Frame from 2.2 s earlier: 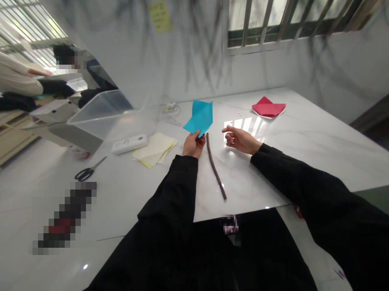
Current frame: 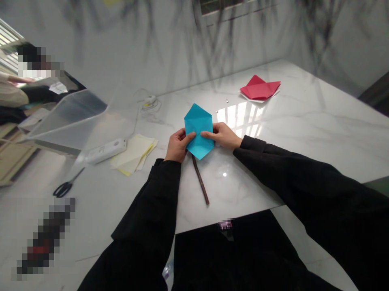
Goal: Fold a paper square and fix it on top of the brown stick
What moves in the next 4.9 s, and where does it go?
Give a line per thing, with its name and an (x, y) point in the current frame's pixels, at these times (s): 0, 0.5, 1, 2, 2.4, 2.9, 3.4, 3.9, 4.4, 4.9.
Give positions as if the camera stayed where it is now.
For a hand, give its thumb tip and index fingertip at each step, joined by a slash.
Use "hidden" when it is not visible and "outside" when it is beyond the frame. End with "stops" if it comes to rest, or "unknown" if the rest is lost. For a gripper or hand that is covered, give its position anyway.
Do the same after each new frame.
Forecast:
blue paper square: (199, 131) (197, 131) (197, 134) (204, 122) (199, 126) (195, 132) (195, 142) (194, 138) (197, 137) (196, 134)
left hand: (196, 133)/(195, 128) (195, 132)/(194, 128) (195, 134)/(193, 128) (197, 142)/(197, 128) (197, 135)/(191, 129) (191, 132)/(179, 119) (193, 135)/(191, 131) (198, 135)/(184, 123) (200, 141)/(190, 126) (193, 132)/(189, 129)

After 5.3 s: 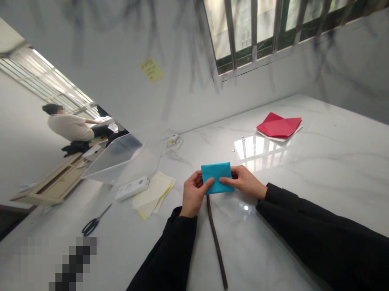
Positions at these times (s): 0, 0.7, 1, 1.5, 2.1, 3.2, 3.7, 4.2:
blue paper square: (217, 178) (218, 180) (218, 182) (212, 176) (202, 173) (206, 171) (212, 173) (214, 172)
small metal pin: hidden hidden hidden hidden (243, 142) (238, 154) (229, 165) (220, 175)
left hand: (215, 179)/(211, 172) (220, 181)/(216, 174) (220, 182)/(216, 175) (214, 177)/(210, 171) (202, 173)/(202, 169) (205, 172)/(206, 167) (211, 173)/(213, 170) (214, 173)/(216, 171)
right hand: (218, 181)/(220, 181) (219, 176)/(221, 179) (223, 166)/(225, 175) (234, 158)/(234, 163) (244, 145)/(243, 144) (238, 154)/(243, 156) (229, 164)/(232, 159) (221, 175)/(221, 176)

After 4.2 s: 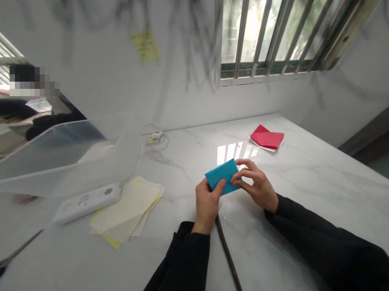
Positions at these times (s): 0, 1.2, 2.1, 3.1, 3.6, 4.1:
blue paper square: (223, 178) (232, 178) (241, 167) (240, 186) (239, 188) (239, 189)
brown stick: (223, 240) (223, 240) (222, 235) (210, 230) (213, 233) (213, 233)
left hand: (226, 179)/(224, 176) (230, 180)/(230, 176) (216, 188)/(215, 172) (228, 188)/(228, 184) (232, 193)/(230, 186) (232, 194)/(230, 186)
right hand: (233, 181)/(232, 182) (233, 181)/(233, 182) (241, 167)/(236, 162) (238, 181)/(239, 181) (237, 183)/(237, 182) (238, 184)/(237, 183)

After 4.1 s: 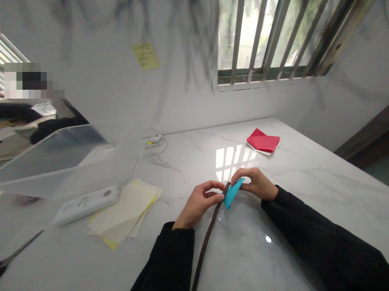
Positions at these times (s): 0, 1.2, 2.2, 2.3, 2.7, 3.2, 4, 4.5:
blue paper square: (233, 192) (240, 168) (227, 157) (227, 157) (225, 156) (225, 156) (227, 158) (230, 161)
brown stick: (207, 235) (209, 220) (206, 218) (207, 217) (207, 216) (209, 219) stops
left hand: (226, 196)/(225, 189) (226, 195)/(226, 185) (220, 186)/(216, 177) (219, 186)/(215, 177) (218, 185)/(215, 176) (219, 186)/(216, 177) (221, 188)/(217, 179) (222, 190)/(220, 180)
right hand: (232, 187)/(232, 186) (241, 167)/(237, 158) (246, 172)/(239, 162) (243, 175)/(235, 168) (242, 175)/(237, 177) (233, 200)/(224, 203) (244, 177)/(240, 180) (246, 173)/(238, 163)

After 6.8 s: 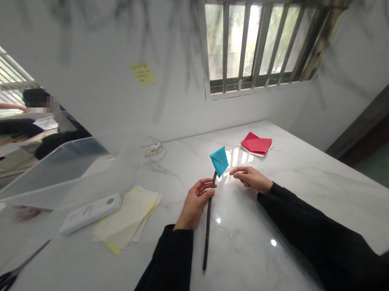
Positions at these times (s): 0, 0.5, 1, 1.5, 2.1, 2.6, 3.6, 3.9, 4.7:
right hand: (232, 176)/(229, 175) (238, 180)/(234, 180) (244, 179)/(240, 183) (244, 171)/(239, 156) (243, 177)/(240, 181) (239, 181)/(237, 187) (234, 183)/(230, 185) (239, 171)/(240, 155) (240, 169)/(238, 157)

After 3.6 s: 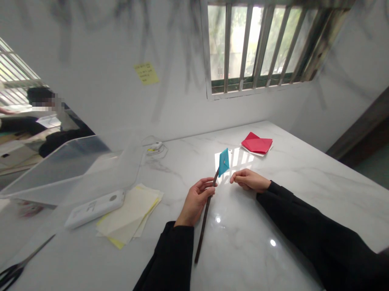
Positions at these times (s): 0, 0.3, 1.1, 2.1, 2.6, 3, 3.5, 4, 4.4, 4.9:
blue paper square: (224, 162) (226, 163) (225, 162) (195, 152) (213, 154) (212, 155) (222, 169) (220, 174) (213, 186) (209, 190)
brown stick: (205, 216) (205, 216) (206, 216) (206, 202) (203, 214) (203, 214) (217, 242) (229, 251) (232, 254) (231, 256)
small metal pin: (225, 162) (227, 163) (226, 162) (218, 158) (215, 156) (213, 156) (222, 167) (220, 172) (214, 183) (209, 188)
left hand: (217, 189)/(215, 180) (218, 190)/(216, 181) (218, 189)/(216, 180) (203, 182)/(201, 173) (208, 184)/(210, 182) (206, 184)/(208, 182) (216, 206)/(219, 207) (220, 208)/(220, 207) (207, 187)/(209, 188) (204, 187)/(208, 187)
right hand: (234, 182)/(230, 184) (239, 170)/(240, 154) (240, 169)/(238, 156) (231, 186)/(222, 182) (231, 175)/(233, 155) (248, 248)/(244, 254) (221, 203)/(211, 199) (224, 200)/(222, 205) (221, 214)/(215, 219) (220, 197)/(220, 200)

